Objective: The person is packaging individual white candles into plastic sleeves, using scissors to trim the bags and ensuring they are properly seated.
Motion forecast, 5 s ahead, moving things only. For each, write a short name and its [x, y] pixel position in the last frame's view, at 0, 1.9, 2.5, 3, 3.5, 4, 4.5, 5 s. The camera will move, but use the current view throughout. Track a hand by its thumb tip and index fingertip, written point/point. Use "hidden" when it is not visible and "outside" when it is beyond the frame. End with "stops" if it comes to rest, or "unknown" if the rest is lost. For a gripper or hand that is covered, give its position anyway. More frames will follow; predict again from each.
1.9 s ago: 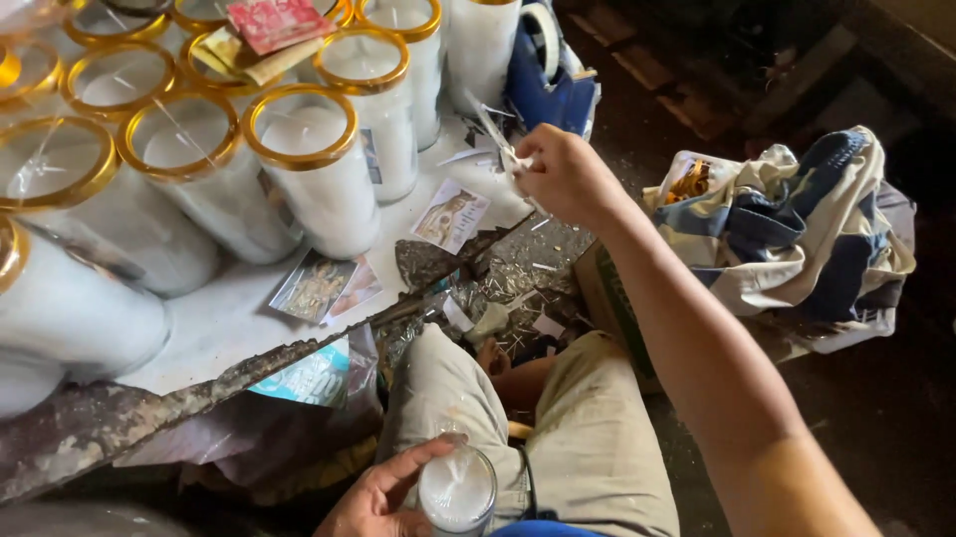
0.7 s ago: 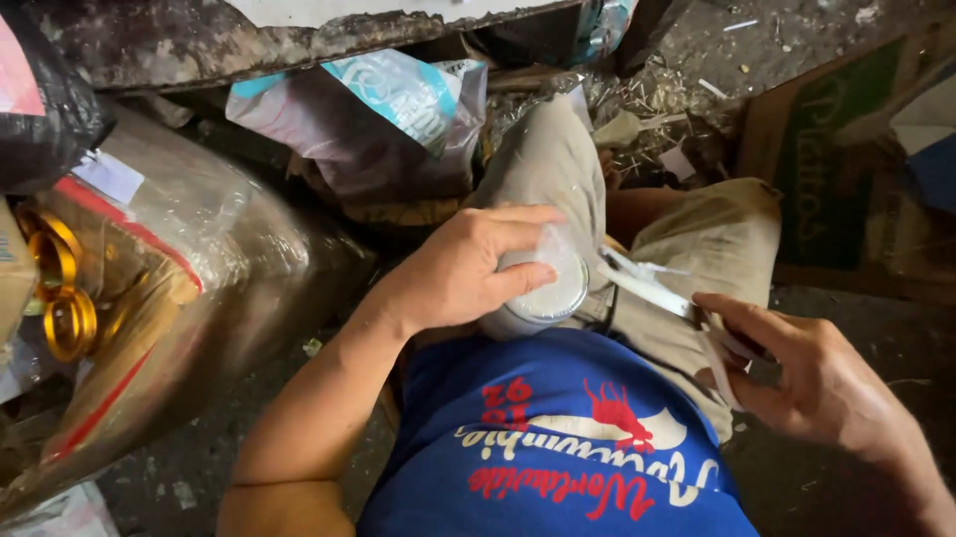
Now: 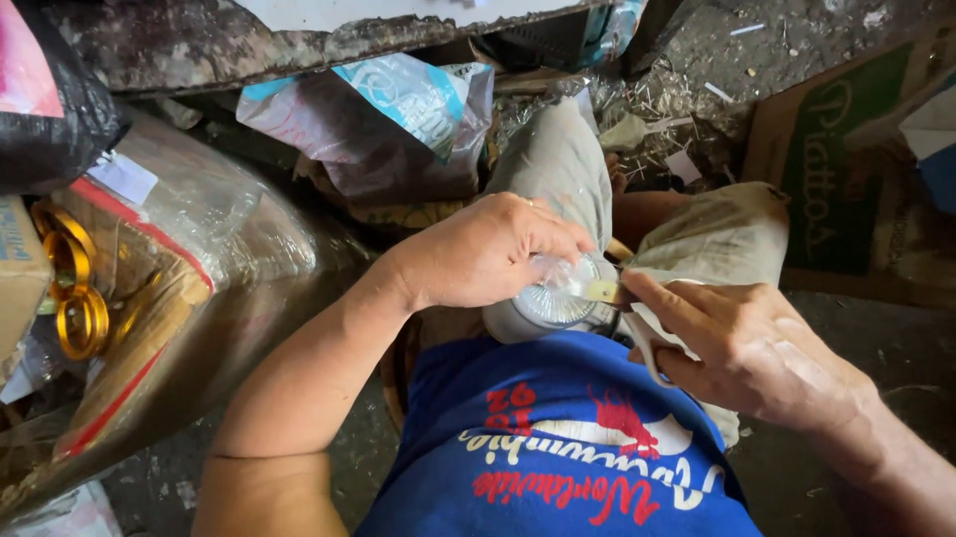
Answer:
white glass candle with gold rim and picture label in plastic sleeve: [550, 295] [549, 272] [552, 275] [547, 232] [545, 182] [568, 193] [598, 214] [601, 223]
white-handled scissors: [627, 310] outside stops
left hand: [564, 281]/[581, 275] [566, 259]/[568, 279] [557, 311]/[557, 283] [563, 286]/[544, 222] [578, 209]/[556, 150] [593, 219]/[600, 159] [616, 218]/[614, 206] [608, 232]/[600, 158]

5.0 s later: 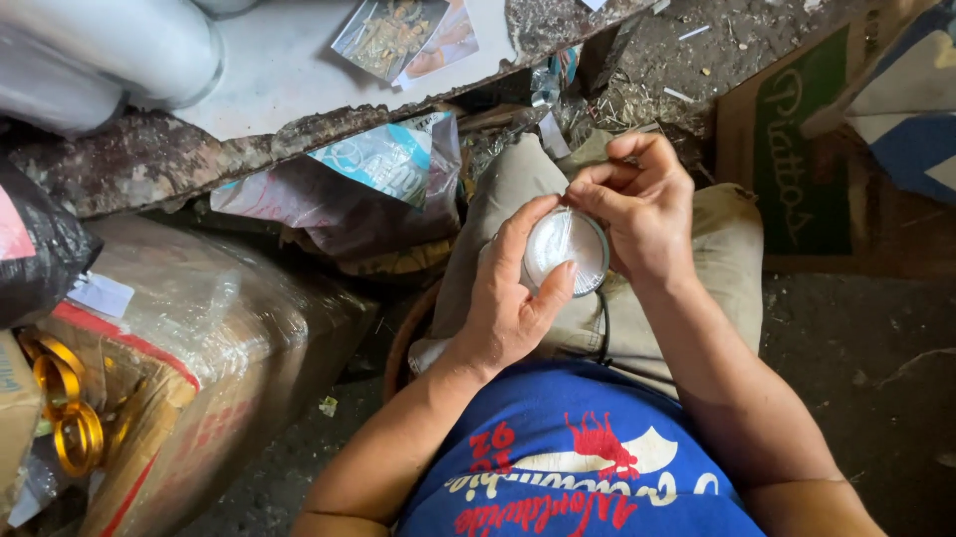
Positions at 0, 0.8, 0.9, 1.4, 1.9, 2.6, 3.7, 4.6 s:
white glass candle with gold rim and picture label in plastic sleeve: [565, 254] [587, 245] [573, 257] [555, 250] [578, 254] [533, 220] [505, 292] [519, 291]
left hand: [570, 263]/[549, 195] [536, 283]/[515, 189] [562, 351]/[512, 186] [595, 300]/[519, 179] [607, 314]/[538, 192] [560, 254]/[479, 173] [548, 257]/[512, 185] [567, 270]/[530, 191]
right hand: [570, 185]/[611, 147] [624, 190]/[610, 180] [624, 196]/[583, 207] [587, 281]/[588, 276] [631, 258]/[641, 301] [578, 239]/[583, 267] outside outside

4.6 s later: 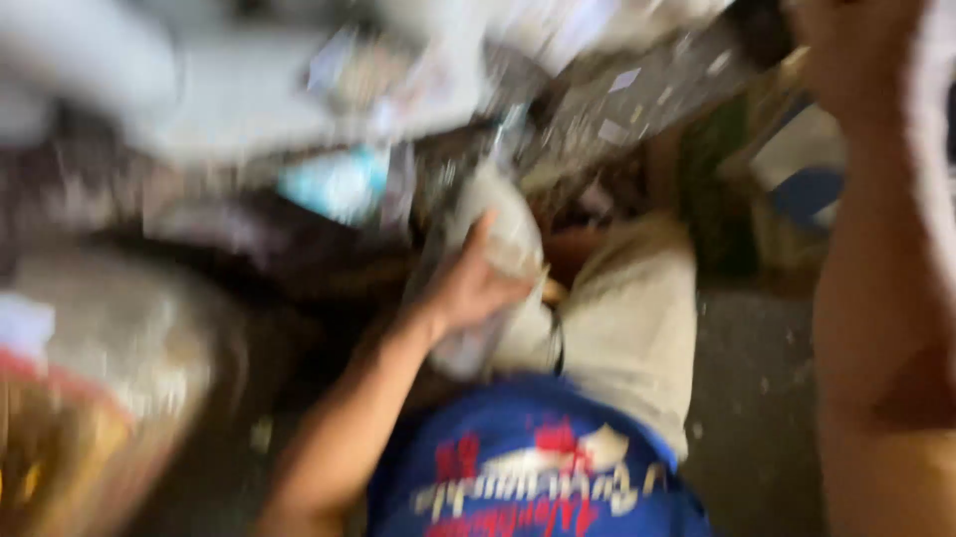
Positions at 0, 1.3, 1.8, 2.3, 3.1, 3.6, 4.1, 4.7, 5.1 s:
white glass candle with gold rim and picture label in plastic sleeve: [481, 306] [495, 306] [517, 297] [517, 317] [472, 309] [436, 273] [466, 296] stops
left hand: [527, 286]/[491, 210] [544, 290]/[503, 210] [530, 340]/[529, 206] [547, 368]/[517, 244] [501, 326]/[484, 250] [469, 310]/[373, 239] [499, 275]/[460, 196] [513, 275]/[483, 204] [518, 273]/[485, 205]
right hand: [784, 41]/[819, 15] [555, 294]/[570, 282] [562, 278]/[575, 266] [540, 268]/[548, 249] [518, 284]/[524, 304] [478, 290]/[486, 308] [676, 98]/[695, 98] outside outside

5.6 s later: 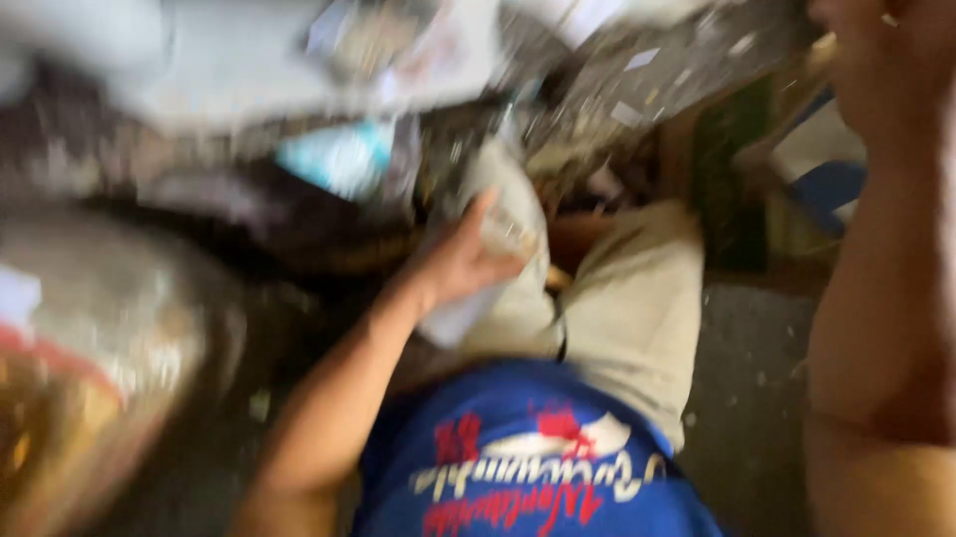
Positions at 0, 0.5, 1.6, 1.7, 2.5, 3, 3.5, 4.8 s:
white glass candle with gold rim and picture label in plastic sleeve: [478, 280] [484, 285] [477, 277] [472, 278] [109, 103] outside outside outside
left hand: [521, 269]/[490, 198] [544, 279]/[499, 207] [520, 262]/[491, 196] [508, 257]/[490, 201] [200, 153]/outside [238, 80]/[99, 75] [263, 30]/[201, 86] [557, 239]/[547, 183]
right hand: [706, 45]/[724, 27] [542, 258]/[550, 237] [528, 264]/[550, 260] [524, 259]/[540, 264] [525, 267]/[528, 259] [519, 269]/[520, 263] [518, 269]/[520, 267] [579, 205]/[572, 229]

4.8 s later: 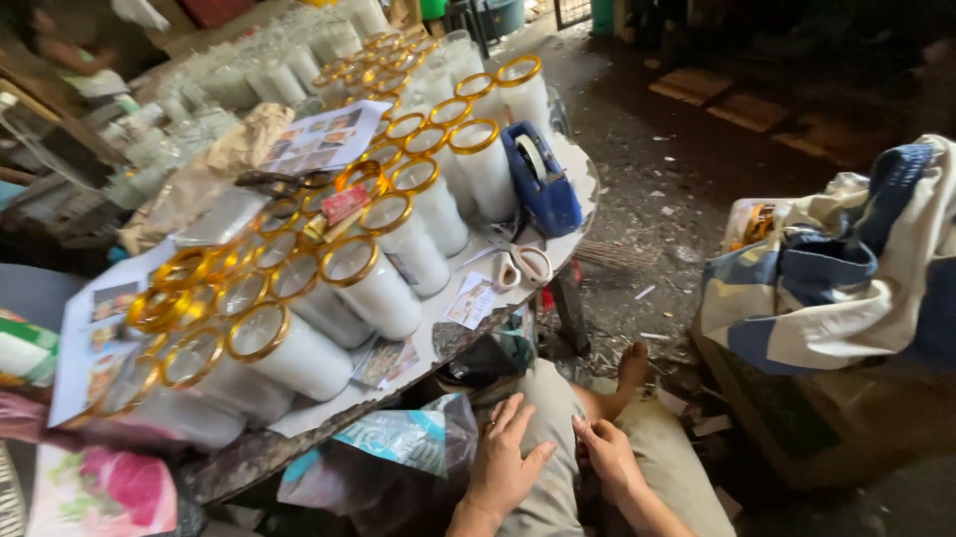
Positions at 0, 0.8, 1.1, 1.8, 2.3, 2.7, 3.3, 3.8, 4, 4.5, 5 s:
white glass candle with gold rim: [487, 170] [487, 170] [487, 170] [487, 158] [529, 231] [564, 419] [541, 399] [553, 402] [555, 404] [537, 439] [469, 437]
left hand: [552, 447]/[533, 407] [513, 475]/[493, 441] [513, 458]/[493, 427] [512, 451]/[494, 421] [500, 421]/[457, 378] [532, 419]/[497, 358] [566, 444]/[522, 374] [578, 448]/[531, 379] [576, 451]/[535, 382] [486, 424]/[557, 421] [422, 440]/[469, 406]
right hand: [575, 417]/[582, 439] [560, 453]/[558, 446] [571, 410]/[573, 398] [464, 174]/[484, 108] [503, 273]/[546, 178] [538, 488]/[562, 357] [546, 416]/[554, 325] [562, 387]/[566, 353] [562, 384]/[567, 354] [537, 416]/[533, 358] [512, 434]/[510, 377]

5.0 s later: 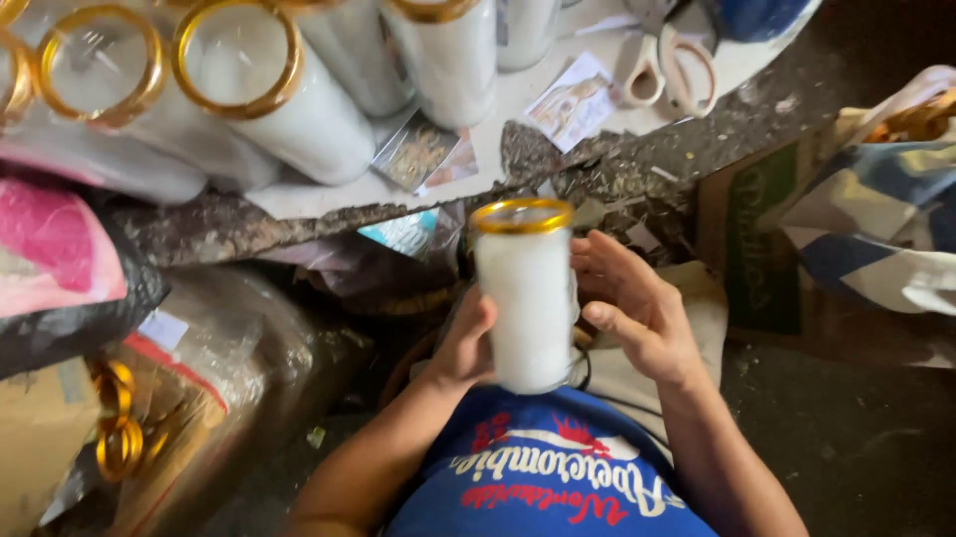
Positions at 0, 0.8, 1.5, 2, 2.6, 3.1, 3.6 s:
white-handled scissors: [663, 54] [663, 54] [655, 16] [640, 146] [594, 252] [605, 248] [584, 270]
white glass candle with gold rim: [527, 295] [470, 247] [491, 179] [528, 151] [518, 143] [517, 138] [524, 147]
left hand: [493, 309]/[547, 268] [443, 290]/[381, 182] [478, 221]/[389, 161] [534, 215]/[434, 141] [519, 201]/[430, 131] [515, 206]/[433, 135] [517, 217]/[438, 139]
right hand: [583, 310]/[594, 236] [528, 284]/[522, 162] [662, 49]/[665, 16] [641, 112]/[633, 69] [570, 221]/[554, 203] [581, 211]/[551, 177] [564, 227]/[546, 205]

